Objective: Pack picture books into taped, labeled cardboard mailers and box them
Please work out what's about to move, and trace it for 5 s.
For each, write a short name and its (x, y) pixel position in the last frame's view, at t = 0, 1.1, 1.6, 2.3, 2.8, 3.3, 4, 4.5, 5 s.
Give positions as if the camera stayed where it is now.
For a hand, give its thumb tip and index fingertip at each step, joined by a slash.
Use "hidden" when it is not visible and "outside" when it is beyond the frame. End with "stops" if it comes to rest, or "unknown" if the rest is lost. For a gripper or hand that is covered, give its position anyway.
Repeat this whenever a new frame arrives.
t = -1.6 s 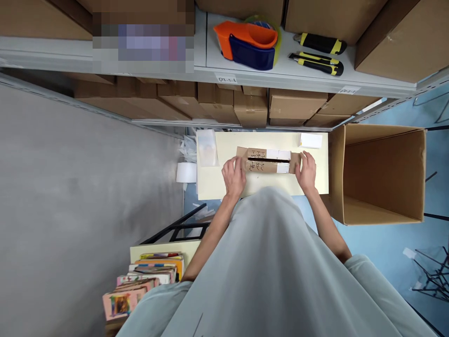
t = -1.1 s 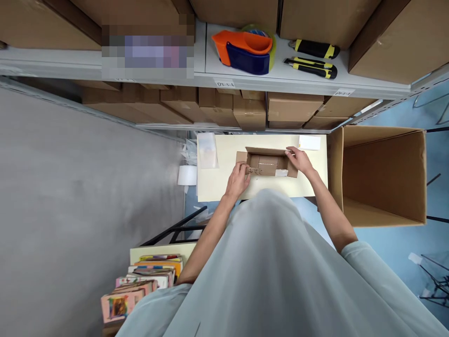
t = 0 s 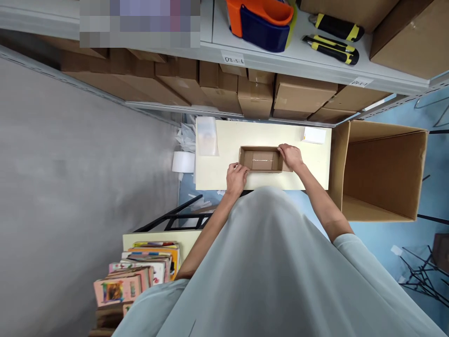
plastic-wrapped picture book: (206, 137) (203, 134) (200, 135) (267, 152) (259, 153) (258, 162) (264, 163) stops
left hand: (247, 172)/(252, 172) (205, 147)/(200, 139) (198, 140)/(197, 136) (255, 160)/(254, 157) (243, 166)/(243, 157) (245, 167)/(245, 158) (232, 164)/(229, 154) (251, 179)/(250, 162) (243, 167)/(244, 154)
right hand: (279, 148)/(279, 152) (205, 144)/(209, 143) (200, 138)/(202, 141) (277, 153)/(277, 156) (273, 156)/(267, 154) (263, 165)/(262, 163) (298, 166)/(299, 159) (285, 171)/(282, 165) (282, 171)/(280, 162)

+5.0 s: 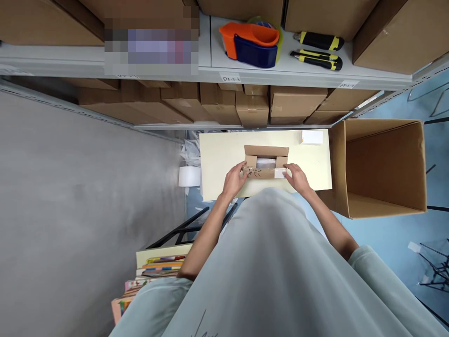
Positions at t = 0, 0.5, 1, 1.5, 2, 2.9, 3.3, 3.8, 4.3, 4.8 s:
orange and blue tape dispenser: (252, 43) (252, 43) (252, 43) (252, 43) (252, 43) (252, 43) (254, 42) (262, 115) (272, 175) (273, 181)
left hand: (247, 173)/(247, 161) (248, 171)/(251, 158) (250, 167)/(249, 164) (255, 164)/(255, 163) (253, 165)/(255, 164) (241, 86)/(244, 85) (241, 76)/(247, 76) (236, 145)/(237, 138) (253, 169)/(255, 165) (255, 175)/(260, 176)
right hand: (284, 173)/(282, 165) (285, 170)/(284, 159) (286, 162)/(284, 160) (289, 161)/(287, 160) (291, 162)/(288, 159) (261, 71)/(261, 54) (237, 55)/(255, 37) (258, 126)/(269, 113) (269, 186)/(275, 179) (270, 194)/(276, 182)

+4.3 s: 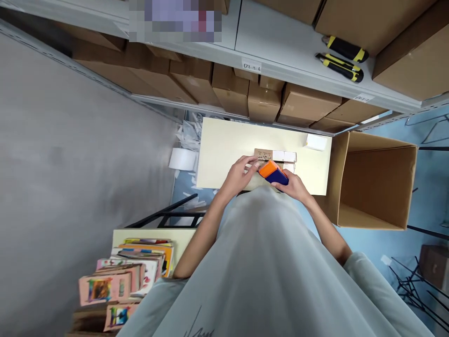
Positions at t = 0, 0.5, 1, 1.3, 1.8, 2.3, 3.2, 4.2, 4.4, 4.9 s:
orange and blue tape dispenser: (274, 173) (275, 179) (274, 181) (274, 179) (271, 174) (272, 160) (273, 163) (313, 165) (321, 164) (306, 165)
left hand: (258, 164)/(260, 160) (262, 171)/(264, 172) (261, 173)/(259, 174) (258, 172)/(257, 173) (250, 166)/(249, 168) (248, 160)/(248, 161) (265, 175)/(256, 154) (266, 172)/(255, 148) stops
right hand: (270, 183)/(276, 178) (271, 192)/(277, 181) (271, 194)/(277, 183) (271, 192)/(278, 182) (269, 184)/(278, 179) (265, 170)/(279, 168) (265, 172)/(275, 167) (305, 173)/(313, 172) (316, 171)/(322, 171) (305, 170)/(306, 167)

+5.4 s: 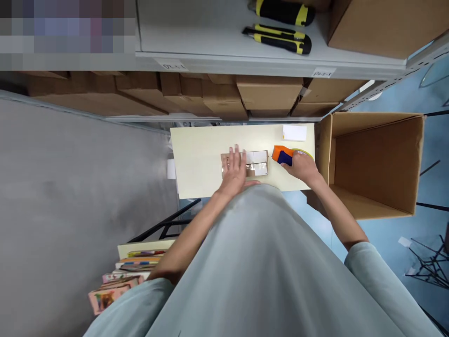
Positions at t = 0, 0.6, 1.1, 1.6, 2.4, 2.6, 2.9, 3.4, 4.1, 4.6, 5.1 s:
small cardboard mailer box: (246, 164) (224, 171) (224, 171) (238, 165) (244, 164) (243, 165) (242, 164) (243, 166) (244, 164) (247, 168) (248, 166)
orange and blue tape dispenser: (288, 157) (185, 11) (197, 20) (191, 19) stops
left hand: (261, 181)/(245, 149) (220, 106)/(171, 19) (190, 68)/(179, 25) (251, 183)/(253, 165) (244, 176)/(232, 160) (237, 168)/(214, 156) (241, 163)/(220, 154) (231, 161)/(223, 153) (228, 173)/(226, 161) (230, 159)/(232, 164) (258, 145)/(258, 139)
right hand: (283, 163)/(290, 158) (188, 39)/(188, 14) (192, 37)/outside (254, 174)/(255, 160) (264, 161)/(270, 152) (263, 159)/(272, 150) (253, 159)/(270, 146) (258, 160)/(272, 149) (262, 169)/(270, 156) (264, 157)/(267, 162) (295, 148)/(294, 145)

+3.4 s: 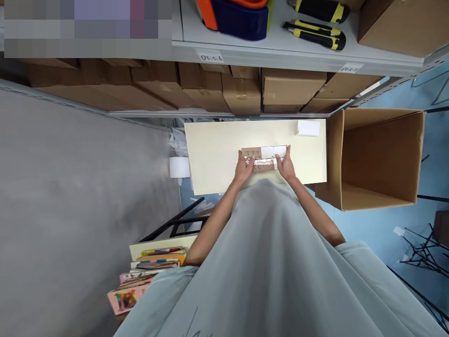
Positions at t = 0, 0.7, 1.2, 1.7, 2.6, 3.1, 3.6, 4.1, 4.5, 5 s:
white shipping label: (309, 127) (309, 127) (309, 127) (309, 127) (309, 127) (308, 126) (312, 123) (326, 127) (331, 132) (321, 137)
left hand: (252, 154)/(241, 147) (251, 164)/(246, 154) (249, 152)/(249, 158) (278, 138)/(276, 133) (294, 132)/(295, 135) (294, 132)/(295, 135) (309, 124)/(313, 116) (308, 137)/(313, 127) (309, 137)/(314, 128) (316, 128)/(311, 140)
right hand: (278, 152)/(288, 143) (284, 161)/(288, 148) (281, 150)/(282, 155) (310, 141)/(308, 139) (300, 133)/(296, 135) (299, 133)/(296, 133) (311, 124)/(309, 124) (338, 124)/(333, 128) (343, 133)/(336, 138) (326, 148)/(319, 146)

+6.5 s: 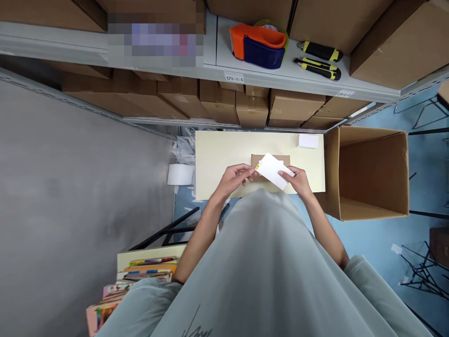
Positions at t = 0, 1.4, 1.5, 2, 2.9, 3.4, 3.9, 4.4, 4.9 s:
white shipping label: (274, 170) (276, 163) (277, 164) (268, 163) (258, 165) (245, 169) (245, 163) (265, 163) (282, 168)
white label backing paper: hidden hidden hidden hidden (236, 160) (117, 154) (74, 115) (74, 115) hidden
left hand: (256, 170)/(255, 174) (260, 165)/(258, 168) (260, 166)/(258, 168) (269, 172)/(266, 174) (234, 164)/(232, 168) (135, 158)/(134, 161) unknown
right hand: (278, 171)/(281, 176) (280, 163)/(283, 169) (281, 164)/(282, 169) (272, 166)/(272, 166) (269, 166)/(271, 172) (248, 166)/(254, 171) (248, 162)/(253, 168) (267, 159)/(269, 165) (290, 164)/(291, 167)

